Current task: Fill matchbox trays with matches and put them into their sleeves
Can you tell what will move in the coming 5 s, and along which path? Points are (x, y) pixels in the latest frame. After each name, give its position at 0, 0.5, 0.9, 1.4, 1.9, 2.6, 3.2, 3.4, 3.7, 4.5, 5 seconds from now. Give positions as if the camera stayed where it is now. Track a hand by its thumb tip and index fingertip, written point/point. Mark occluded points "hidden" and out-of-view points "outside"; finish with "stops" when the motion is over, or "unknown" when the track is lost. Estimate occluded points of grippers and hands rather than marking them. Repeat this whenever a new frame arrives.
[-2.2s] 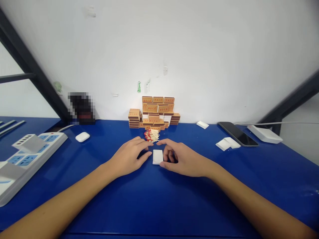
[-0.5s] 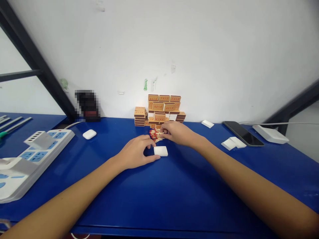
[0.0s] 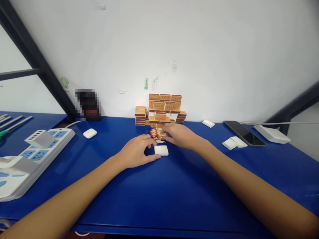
white matchbox tray: (161, 151) (164, 152) (166, 154) (166, 155) (166, 154) (165, 153) (165, 153) (164, 153) (165, 156) stops
small bunch of red-tipped matches: (163, 133) (174, 134) (166, 148) (167, 155) (165, 155) (164, 154) (165, 153) (164, 154) (164, 156) stops
left hand: (160, 156)/(157, 147) (163, 159)/(159, 151) (164, 161)/(160, 153) (165, 162)/(159, 154) (165, 162)/(159, 154) (164, 161)/(158, 153) (164, 161)/(158, 153) (164, 161)/(158, 153) (163, 162)/(159, 154) (163, 162)/(160, 154) (163, 162)/(158, 156)
right hand: (163, 136)/(165, 137) (175, 135)/(180, 139) (170, 151)/(172, 155) (171, 155)/(170, 157) (171, 153)/(171, 156) (168, 154)/(172, 158) (172, 152)/(173, 156) (170, 152)/(172, 156) (168, 154)/(174, 159) (168, 156)/(172, 160) (167, 155)/(165, 160)

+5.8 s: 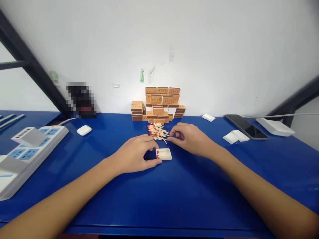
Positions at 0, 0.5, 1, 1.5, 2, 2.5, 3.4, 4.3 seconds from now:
white matchbox tray: (164, 155) (164, 154) (163, 153) (159, 146) (160, 154) (158, 153) stops
small bunch of red-tipped matches: hidden hidden hidden hidden hidden hidden (165, 133) (163, 139)
left hand: (160, 161)/(158, 152) (160, 161)/(158, 152) (160, 160)/(157, 152) (157, 152)/(152, 146) (156, 160)/(153, 153) (155, 159)/(151, 153) stops
right hand: (169, 138)/(172, 139) (171, 137)/(172, 138) (168, 137)/(161, 134) (160, 144)/(160, 146) (158, 139)/(158, 139) (164, 140)/(164, 136) (167, 133)/(169, 137) (168, 138)/(169, 143)

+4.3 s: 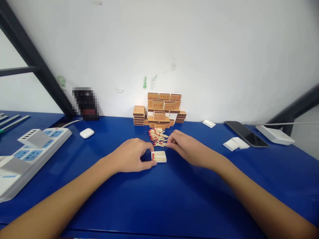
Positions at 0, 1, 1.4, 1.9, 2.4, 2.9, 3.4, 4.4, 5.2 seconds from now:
small bunch of red-tipped matches: (164, 144) (158, 154) (158, 157) hidden hidden hidden hidden hidden hidden
right hand: (169, 144)/(170, 148) (164, 152)/(164, 156) (158, 156)/(159, 159) (165, 145)/(165, 146) (160, 145)/(162, 147) (168, 146)/(170, 151) (166, 147)/(167, 148) (165, 155)/(167, 158) (171, 141)/(171, 145)

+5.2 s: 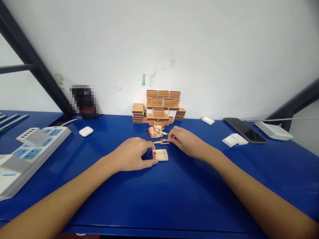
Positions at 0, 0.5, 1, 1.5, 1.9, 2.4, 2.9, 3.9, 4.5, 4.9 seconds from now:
small bunch of red-tipped matches: (165, 141) (170, 138) (172, 139) (179, 139) (171, 151) (164, 154) (161, 156) hidden hidden hidden
right hand: (170, 139)/(170, 142) (175, 137)/(176, 140) (179, 137)/(180, 142) (188, 137)/(191, 142) (179, 147)/(183, 153) (171, 151)/(175, 156) (166, 152)/(167, 155) (170, 150)/(173, 152) (161, 143)/(162, 144) (164, 147)/(166, 149)

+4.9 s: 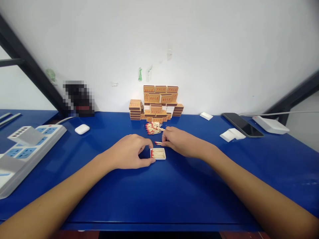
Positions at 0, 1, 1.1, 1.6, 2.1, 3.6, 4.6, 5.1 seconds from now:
small bunch of red-tipped matches: (159, 143) (166, 143) (160, 146) (158, 152) stops
right hand: (162, 143)/(164, 145) (169, 144)/(173, 148) (165, 146)/(169, 149) (163, 149)/(163, 153) (159, 152)/(163, 154) (164, 149)/(165, 152) (161, 149)/(162, 152) (161, 148)/(163, 150)

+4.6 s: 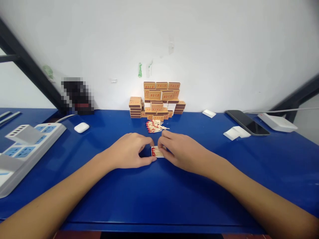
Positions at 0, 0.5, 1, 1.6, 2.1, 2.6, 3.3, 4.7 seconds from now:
small bunch of red-tipped matches: hidden hidden hidden hidden (161, 128) (160, 146) (157, 148) (158, 148)
right hand: (161, 148)/(162, 151) (162, 147)/(164, 148) (173, 133)/(174, 136) (166, 140)/(166, 142) (164, 129)/(166, 131) (166, 143)/(170, 148) (160, 149)/(164, 152) (160, 149)/(163, 151)

